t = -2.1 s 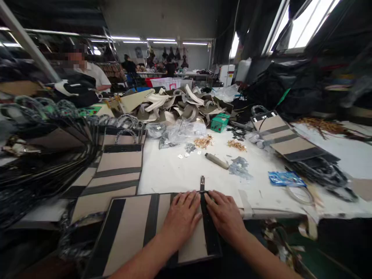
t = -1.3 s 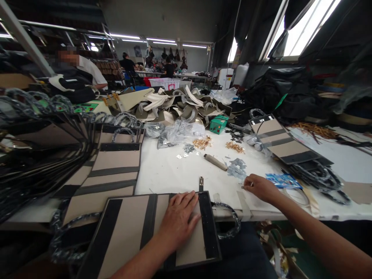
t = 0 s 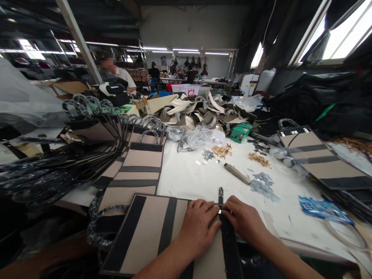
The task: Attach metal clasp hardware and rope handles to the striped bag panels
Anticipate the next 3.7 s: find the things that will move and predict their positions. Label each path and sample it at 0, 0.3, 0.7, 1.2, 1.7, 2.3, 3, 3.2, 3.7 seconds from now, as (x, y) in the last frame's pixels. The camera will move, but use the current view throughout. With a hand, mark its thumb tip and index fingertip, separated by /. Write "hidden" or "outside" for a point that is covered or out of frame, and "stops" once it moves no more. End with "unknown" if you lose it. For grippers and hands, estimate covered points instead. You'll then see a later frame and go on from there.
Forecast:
striped bag panel with handles: (176, 236) (177, 232) (177, 227) (178, 235) (178, 235) (179, 237) (179, 236) stops
hand tool with wrapped handle: (237, 174) (237, 174) (237, 174) (237, 174) (237, 174) (237, 174) (234, 172) (245, 188) (241, 205)
square metal backing plate: hidden hidden (205, 161) (222, 198) (226, 234) stops
left hand: (221, 223)/(222, 210) (220, 214)/(221, 212) (221, 217)/(221, 212) (220, 213)/(222, 210) stops
right hand: (224, 211)/(224, 216) (214, 177)/(212, 175) (204, 163)/(203, 162) (223, 194)/(222, 195) (226, 232)/(224, 235) (229, 229)/(225, 228) (230, 171)/(228, 165) (247, 178)/(243, 176) (238, 191)/(241, 203)

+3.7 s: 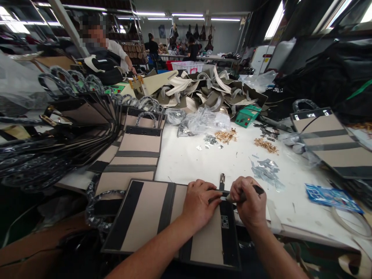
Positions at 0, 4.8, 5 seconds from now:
hand tool with wrapped handle: (244, 195) (235, 191) (260, 208)
left hand: (221, 200)/(223, 197) (219, 198)/(214, 196) (219, 198)/(214, 195)
right hand: (243, 181)/(244, 192) (230, 182)/(233, 194) (248, 201)/(254, 219)

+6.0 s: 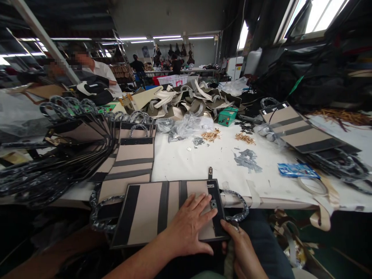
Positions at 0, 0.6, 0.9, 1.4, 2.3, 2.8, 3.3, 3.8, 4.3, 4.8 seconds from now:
striped bag panel with handles: (173, 212) (173, 212) (174, 211) (174, 211) (175, 209) (178, 207) (181, 206) (181, 205) (186, 201) (186, 201)
hand tool with wrapped handle: (230, 252) (232, 252) (232, 253) (232, 253) (232, 251) (237, 229) (237, 219) (235, 219) (233, 214) (227, 209)
narrow metal backing plate: (210, 186) (212, 185) (213, 185) (214, 185) (214, 185) (216, 183) (216, 181) (216, 181) hidden hidden
left hand: (215, 258)/(217, 212) (208, 245)/(219, 211) (209, 246)/(218, 211) (214, 249)/(217, 210) (201, 234)/(218, 210) (203, 232)/(219, 207) (204, 229)/(218, 205) (204, 231)/(218, 206) (197, 210)/(202, 191) (199, 207)/(201, 189)
right hand: (222, 220)/(224, 230) (223, 219)/(223, 230) (223, 220)/(223, 230) (223, 221)/(223, 231) (222, 217)/(221, 228) (228, 215)/(219, 204) (226, 211)/(218, 200) (224, 212)/(218, 201) (224, 206)/(213, 195) (215, 196)/(210, 190)

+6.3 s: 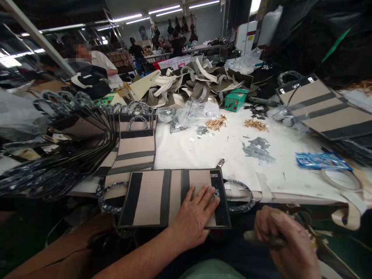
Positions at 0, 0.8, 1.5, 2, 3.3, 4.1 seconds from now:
hand tool with wrapped handle: (264, 239) (230, 188) (224, 189) (230, 186) (200, 191) (213, 193)
left hand: (211, 226)/(219, 200) (212, 231)/(218, 200) (211, 231)/(218, 200) (213, 229)/(218, 200) (212, 228)/(215, 204) (212, 226)/(214, 205)
right hand: (269, 212)/(272, 234) (242, 170)/(238, 186) (235, 173)/(233, 191) (242, 170)/(242, 184) (192, 175)/(202, 193) (214, 176)/(219, 196)

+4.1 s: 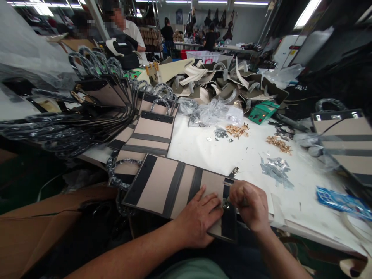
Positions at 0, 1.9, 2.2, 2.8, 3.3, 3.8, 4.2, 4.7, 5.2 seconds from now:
striped bag panel with handles: (184, 194) hidden outside (273, 232) (281, 256) (277, 251) (277, 246) (277, 237) (276, 232)
hand tool with wrapped handle: (241, 200) hidden (301, 252) (223, 163) (261, 193) (246, 191) (275, 183) (283, 189) (257, 201)
narrow metal backing plate: (228, 184) hidden hidden hidden hidden (220, 230) (219, 227) (222, 221) (223, 221)
square metal backing plate: (226, 205) hidden hidden (226, 198) (232, 212) (229, 211) (229, 207) (230, 201) (230, 200)

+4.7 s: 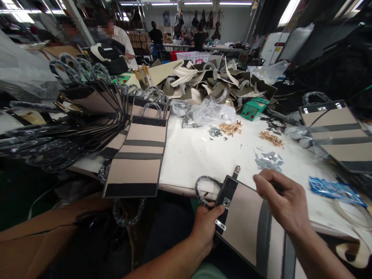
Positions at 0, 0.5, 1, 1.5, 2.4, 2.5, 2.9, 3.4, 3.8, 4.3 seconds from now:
striped bag panel with handles: (274, 236) (273, 231) (269, 232) (270, 237) (270, 239) (270, 239) (271, 232) (273, 239) (273, 245) (281, 244)
hand tool with wrapped handle: (275, 188) (251, 201) (238, 187) (222, 190) (253, 199) (271, 201) (244, 195) (244, 206) (275, 193) (260, 177)
left hand: (227, 206)/(227, 207) (229, 204)/(228, 206) (228, 207)/(228, 207) (227, 207)/(227, 209) (226, 208)/(227, 208) (227, 208)/(227, 208) (227, 207)/(226, 209) (223, 203)/(222, 213) (224, 202)/(223, 210) (215, 211)/(216, 213)
right hand: (251, 178)/(256, 191) (252, 188)/(253, 205) (226, 170)/(233, 190) (210, 180)/(222, 192) (243, 187)/(250, 206) (248, 188)/(254, 209) (240, 187)/(246, 204) (235, 196)/(241, 214) (272, 177)/(277, 194) (249, 167)/(252, 183)

